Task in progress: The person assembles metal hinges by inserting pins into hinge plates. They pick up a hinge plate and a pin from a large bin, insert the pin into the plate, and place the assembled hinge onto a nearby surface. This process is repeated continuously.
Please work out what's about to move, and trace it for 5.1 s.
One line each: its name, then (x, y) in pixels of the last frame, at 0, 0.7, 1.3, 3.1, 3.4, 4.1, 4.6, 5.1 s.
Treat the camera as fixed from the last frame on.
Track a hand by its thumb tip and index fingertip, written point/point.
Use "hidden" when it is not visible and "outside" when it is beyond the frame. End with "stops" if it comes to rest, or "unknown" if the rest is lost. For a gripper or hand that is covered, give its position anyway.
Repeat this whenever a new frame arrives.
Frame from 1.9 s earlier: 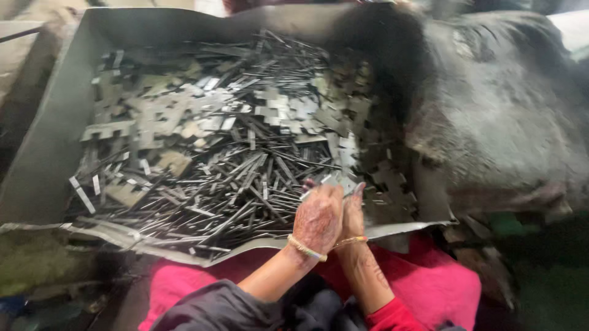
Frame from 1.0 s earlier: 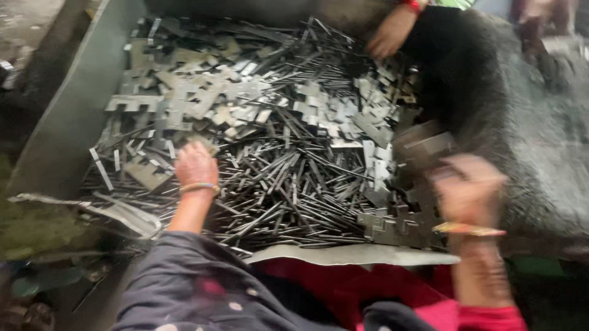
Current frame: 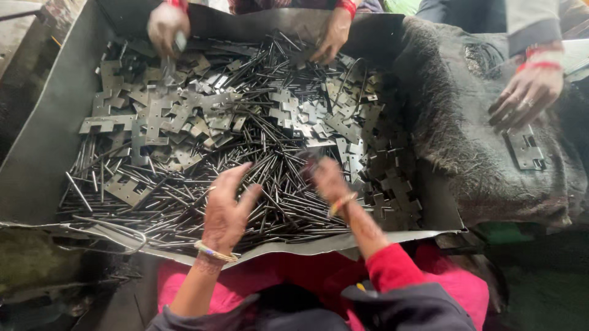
steel hinge plate: (313, 167) (446, 189) (366, 205) (498, 140) stops
steel hinge plate: hidden hidden (321, 179) (307, 174) (302, 177) (294, 166) (307, 213) (313, 200)
steel hinge plate: hidden hidden hidden (280, 142) (329, 179) (339, 184) (319, 203) (313, 201)
steel hinge pin: hidden (434, 194) (351, 197) hidden hidden hidden hidden hidden
left hand: (259, 186)/(249, 165) (379, 156)/(380, 151) (302, 177)/(302, 170) (278, 152)/(265, 152) (301, 200)/(299, 180) (292, 165)/(289, 157) (309, 200)/(293, 187) (253, 148)/(247, 148)
right hand: (312, 167)/(301, 165) (441, 185)/(429, 183) (355, 189)/(346, 184) (373, 165)/(354, 168) (336, 163)/(325, 155) (337, 166)/(330, 166) (320, 182)/(312, 180) (321, 203)/(324, 192)

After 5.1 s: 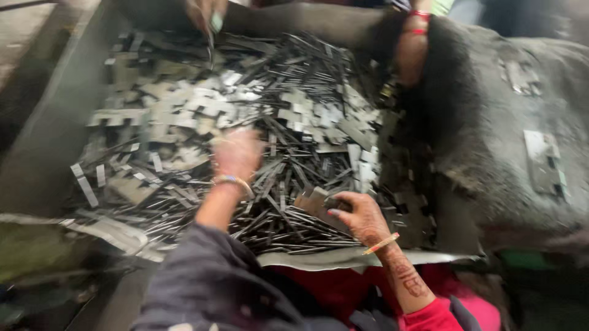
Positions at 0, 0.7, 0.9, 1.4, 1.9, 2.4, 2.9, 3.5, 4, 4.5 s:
steel hinge plate: (322, 208) (534, 156) (535, 158) (540, 165) (540, 165) (540, 165) (540, 165) hidden hidden hidden
steel hinge plate: (322, 208) (531, 154) (532, 156) (535, 162) (535, 162) (535, 162) hidden hidden hidden hidden
steel hinge plate: hidden (294, 194) (331, 212) (333, 175) (441, 176) (409, 225) (379, 222) (318, 222) (333, 194) (554, 170)
steel hinge plate: hidden hidden hidden hidden hidden (330, 215) (338, 195) (309, 235) (333, 194) (559, 172)
steel hinge pin: hidden hidden hidden hidden (442, 173) (407, 213) (377, 213) (306, 207) hidden hidden
left hand: (263, 147)/(256, 147) (276, 176)/(273, 170) (322, 195)/(319, 189) (267, 177)/(269, 172) (356, 216)/(355, 213) (311, 221)/(308, 215) (330, 207)/(315, 195) (308, 229)/(301, 219) (230, 149)/(229, 142) (232, 137)/(227, 145)
right hand: (330, 212)/(334, 200) (524, 165)/(553, 168) (472, 169)/(504, 164) (339, 175)/(336, 171) (436, 165)/(431, 160) (417, 206)/(399, 199) (384, 209)/(375, 203) (316, 208)/(316, 192) (355, 211)/(356, 199) (542, 168)/(588, 159)

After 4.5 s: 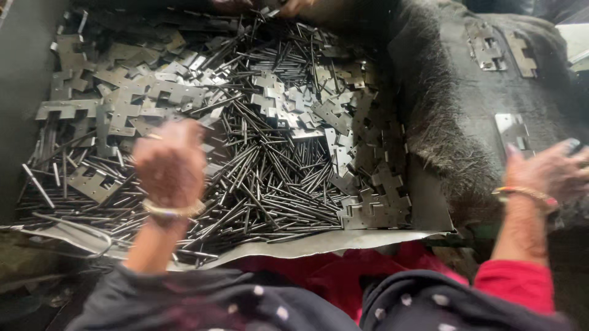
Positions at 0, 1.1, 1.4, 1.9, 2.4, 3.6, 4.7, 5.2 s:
steel hinge plate: (207, 147) (419, 171) (408, 223) (368, 228) (324, 217) (271, 207) (514, 148) (514, 148)
steel hinge plate: hidden hidden hidden (255, 185) (228, 177) (265, 208) (514, 148) (514, 148)
steel hinge plate: hidden hidden hidden (275, 189) (270, 171) stops
steel hinge plate: hidden hidden hidden hidden hidden hidden (327, 173) (318, 193)
steel hinge pin: hidden (418, 171) (399, 222) (362, 223) (320, 213) hidden hidden hidden
left hand: (199, 130)/(196, 140) (335, 162)/(330, 157) (353, 163)/(336, 158) (256, 175)/(249, 168) (212, 175)/(221, 170) (258, 215)/(259, 207) (299, 195)/(304, 184) (271, 186)/(269, 175)
right hand: (505, 143)/(544, 132) (428, 151)/(416, 151) (417, 204)/(409, 198) (374, 209)/(363, 202) (325, 205)/(317, 199) (282, 214)/(278, 187) (390, 166)/(365, 169) (334, 193)/(321, 186)

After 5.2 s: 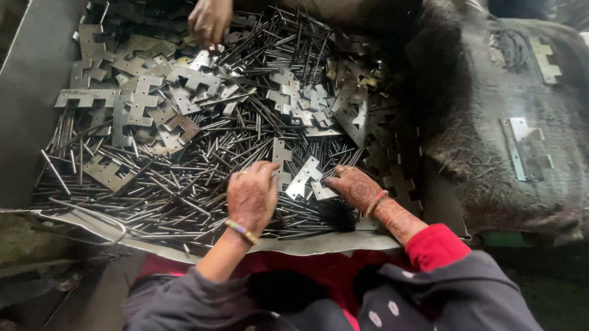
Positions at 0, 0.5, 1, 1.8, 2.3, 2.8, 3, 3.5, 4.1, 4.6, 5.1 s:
steel hinge plate: (281, 161) (281, 161) (281, 161) (281, 161) (281, 161) (281, 161) (281, 161) (281, 161) (281, 161) (281, 161) (269, 144)
steel hinge plate: (304, 177) (312, 173) (306, 181) (295, 197) (333, 225) (350, 204) (358, 199) (435, 145) (508, 137) stops
steel hinge plate: (325, 188) (338, 167) (382, 173) (311, 175) (332, 224) (349, 204) (357, 200) (433, 146) (504, 137) stops
steel hinge plate: hidden hidden hidden hidden hidden hidden hidden (158, 113) (339, 172) (285, 137) (350, 198)
left hand: (277, 178)/(276, 167) (307, 160)/(304, 163) (296, 155)/(293, 158) (294, 193)/(280, 173) (320, 232)/(322, 219) (321, 140)/(310, 119) (294, 118)/(283, 110) (169, 132)/(157, 126) (331, 220)/(337, 191) (258, 181)/(256, 170) (287, 155)/(283, 153)
right hand: (341, 189)/(328, 181) (347, 166)/(348, 171) (386, 160)/(377, 164) (307, 180)/(300, 174) (346, 239)/(344, 214) (362, 213)/(365, 194) (368, 208)/(371, 192) (442, 166)/(451, 155) (343, 169)/(323, 164) (299, 135)/(295, 133) (348, 188)/(334, 185)

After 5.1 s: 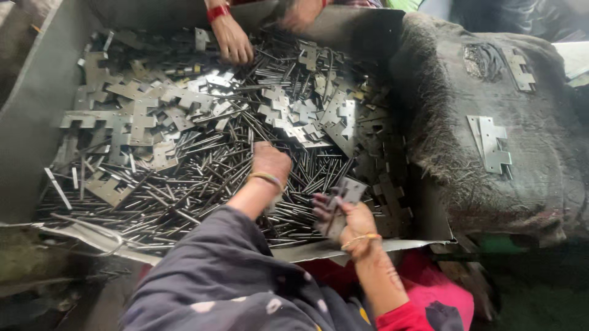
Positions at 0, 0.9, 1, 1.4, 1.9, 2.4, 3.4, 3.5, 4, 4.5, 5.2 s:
steel hinge plate: (262, 156) (250, 199) (259, 202) (445, 138) (497, 149) (497, 149) (497, 149) (497, 149) hidden hidden hidden
steel hinge plate: (341, 206) (247, 199) (256, 202) (445, 138) (497, 149) (497, 149) (497, 149) (497, 149) hidden hidden hidden
steel hinge plate: (164, 155) (164, 155) (164, 155) (164, 143) (262, 199) (280, 157) (311, 194) (295, 198) (236, 182) (413, 128) (491, 136)
steel hinge plate: hidden hidden hidden hidden hidden hidden (262, 161) (266, 175) (238, 182) (414, 128) (491, 136)
steel hinge plate: hidden hidden hidden hidden hidden hidden hidden hidden hidden (169, 138) (264, 170)
steel hinge pin: hidden hidden hidden hidden hidden (249, 161) (304, 192) (290, 199) hidden hidden hidden
left hand: (281, 167)/(277, 165) (249, 208)/(248, 200) (249, 205)/(251, 198) (173, 157)/(176, 154) (253, 182)/(245, 158) (243, 169)/(241, 163) (250, 161)/(239, 147) (255, 182)/(249, 166) (239, 192)/(244, 182) (180, 152)/(183, 148) (238, 173)/(229, 163)
right hand: (339, 197)/(327, 195) (264, 188)/(273, 162) (272, 202)/(272, 180) (450, 159)/(466, 154) (299, 205)/(297, 170) (286, 168)/(293, 158) (304, 176)/(299, 174) (300, 175)/(289, 174) (261, 167)/(271, 147) (422, 149)/(431, 144) (283, 172)/(268, 159)

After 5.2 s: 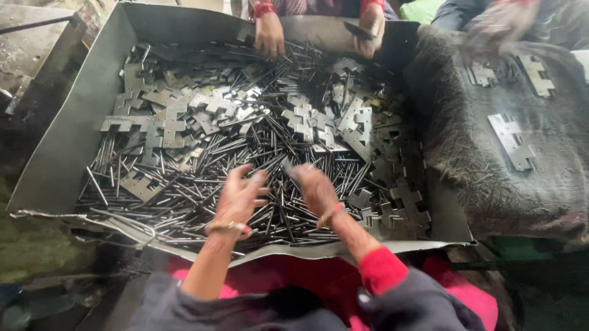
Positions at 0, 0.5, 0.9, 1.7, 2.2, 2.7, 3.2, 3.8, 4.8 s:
steel hinge plate: (291, 170) (347, 163) (421, 177) (283, 217) (211, 208) (328, 182) (513, 143) (517, 155) (517, 155)
steel hinge plate: (142, 185) (142, 185) (142, 185) (142, 185) (142, 185) (143, 181) (145, 177) (319, 179) (338, 204)
left hand: (263, 174)/(253, 165) (306, 158)/(306, 155) (357, 152)/(362, 143) (290, 201)/(292, 185) (233, 215)/(236, 203) (157, 172)/(155, 172) (147, 191)/(144, 180) (260, 187)/(262, 184) (304, 178)/(299, 164)
right hand: (304, 176)/(290, 162) (358, 176)/(356, 175) (410, 178)/(407, 176) (306, 183)/(281, 186) (243, 192)/(244, 177) (345, 202)/(346, 193) (514, 154)/(548, 152) (306, 173)/(302, 173) (336, 188)/(323, 187)

